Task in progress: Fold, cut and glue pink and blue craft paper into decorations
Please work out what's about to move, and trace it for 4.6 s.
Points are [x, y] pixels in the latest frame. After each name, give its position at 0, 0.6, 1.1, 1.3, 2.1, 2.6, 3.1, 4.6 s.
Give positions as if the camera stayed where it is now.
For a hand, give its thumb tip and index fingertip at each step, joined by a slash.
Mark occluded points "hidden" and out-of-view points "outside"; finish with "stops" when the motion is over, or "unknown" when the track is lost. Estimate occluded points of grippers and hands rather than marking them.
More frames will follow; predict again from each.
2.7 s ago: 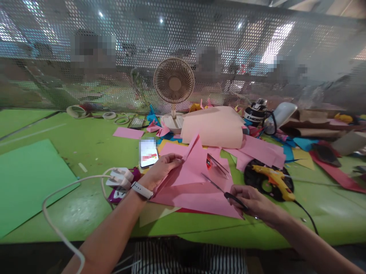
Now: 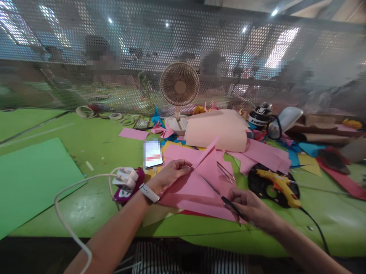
black-handled scissors: [224, 199] [222, 198] [221, 197] [221, 196] [221, 196] [221, 196] [221, 195] [230, 179]
folded pink origami paper: [199, 174] [199, 174] [199, 175] [199, 175] [199, 175] [199, 175] [199, 174] [195, 187]
left hand: [194, 169]/[193, 167] [195, 169]/[194, 168] [195, 170]/[194, 168] [195, 170]/[194, 168] [195, 171]/[194, 168] [195, 170]/[194, 168] [194, 170]/[194, 168] [191, 176]/[192, 175]
right hand: [222, 204]/[231, 208] [220, 202]/[227, 206] [219, 200]/[225, 204] [219, 200]/[224, 204] [219, 200]/[224, 205] [220, 200]/[224, 204] [220, 199]/[224, 204] [234, 185]/[237, 185]

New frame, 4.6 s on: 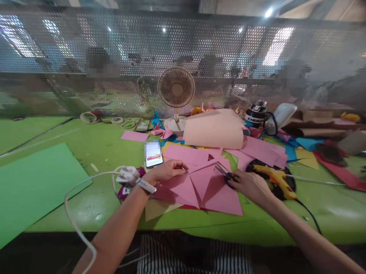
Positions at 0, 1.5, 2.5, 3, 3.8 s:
left hand: [188, 173]/[190, 172] [190, 176]/[194, 174] [189, 177]/[195, 174] [188, 193]/[194, 189] [202, 203]/[197, 187]
right hand: [231, 180]/[234, 180] [207, 179]/[207, 184] [205, 179]/[207, 183] stops

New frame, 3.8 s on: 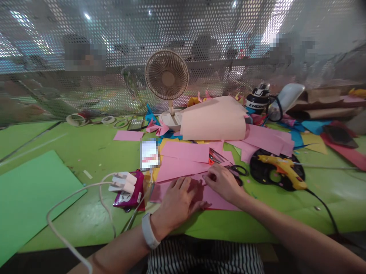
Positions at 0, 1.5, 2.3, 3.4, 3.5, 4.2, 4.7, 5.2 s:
folded pink origami paper: [197, 184] [198, 187] [202, 188] [200, 190] [199, 188] [194, 190] [194, 187] [190, 188]
left hand: [206, 204]/[200, 186] [210, 210]/[199, 186] [209, 200]/[199, 187] [199, 186]/[191, 200] [192, 180]/[189, 188] [183, 196]/[187, 178] [187, 198]/[190, 181] [190, 199]/[189, 178]
right hand: [206, 176]/[210, 181] [205, 206]/[201, 182] [208, 184]/[218, 189] [207, 188]/[218, 189] [207, 187]/[218, 189] [202, 199]/[215, 204] [204, 192]/[201, 188] [194, 184]/[194, 182]

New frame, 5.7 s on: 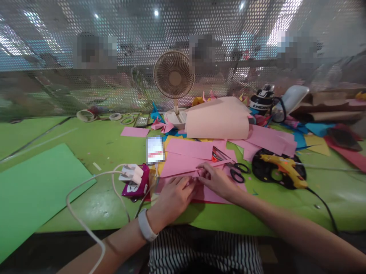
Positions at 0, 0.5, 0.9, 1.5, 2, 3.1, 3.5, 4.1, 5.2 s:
left hand: [194, 192]/[197, 184] [199, 192]/[197, 183] [194, 185]/[199, 177] [191, 189]/[200, 182] [190, 192]/[201, 182] [196, 196]/[200, 184] [196, 198]/[199, 183] [187, 189]/[183, 189] [188, 165]/[183, 177]
right hand: [199, 178]/[197, 170] [201, 170]/[200, 168] [204, 178]/[202, 177] [205, 177]/[202, 178] [207, 177]/[203, 177] [203, 181]/[203, 178] [204, 183]/[203, 179] [205, 183]/[204, 180] [206, 171]/[206, 169]

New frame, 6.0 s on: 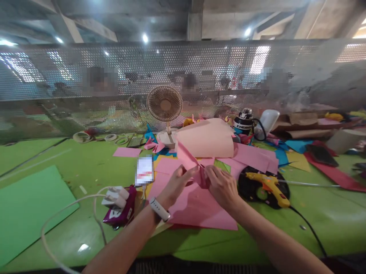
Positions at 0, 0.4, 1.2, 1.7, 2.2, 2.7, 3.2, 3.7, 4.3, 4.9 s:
folded pink origami paper: [193, 167] [187, 178] [183, 171] [183, 181] [182, 183] [185, 185] [191, 196] [193, 202] [194, 203] [198, 199]
left hand: [194, 169]/[193, 173] [188, 167]/[187, 173] [185, 173]/[188, 176] [164, 155]/[172, 160] [180, 179]/[180, 172] [183, 179]/[181, 173] [190, 189]/[188, 187] [190, 193]/[198, 190] [186, 198]/[196, 194] [203, 216]/[200, 195]
right hand: [209, 174]/[205, 173] [204, 181]/[196, 174] [191, 188]/[184, 183] [204, 177]/[199, 178] [204, 187]/[197, 181] [208, 180]/[200, 176] [204, 193]/[199, 193] [202, 191]/[202, 192] [201, 186]/[202, 188] [203, 185]/[203, 188]

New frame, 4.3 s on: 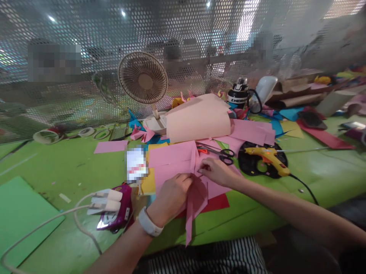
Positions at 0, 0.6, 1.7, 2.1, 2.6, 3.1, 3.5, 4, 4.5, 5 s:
left hand: [187, 186]/[197, 180] [207, 201]/[201, 180] [208, 200]/[199, 180] [207, 198]/[201, 179] [205, 196]/[199, 180] [205, 195]/[202, 179] [205, 197]/[202, 182] [205, 189]/[200, 183] [202, 180]/[196, 182] [203, 180]/[196, 182]
right hand: [201, 170]/[202, 172] [203, 169]/[203, 172] [203, 170]/[206, 173] [204, 167]/[208, 170] [202, 169]/[205, 170] [203, 175]/[203, 166] [205, 173]/[204, 168] [205, 176]/[204, 170] stops

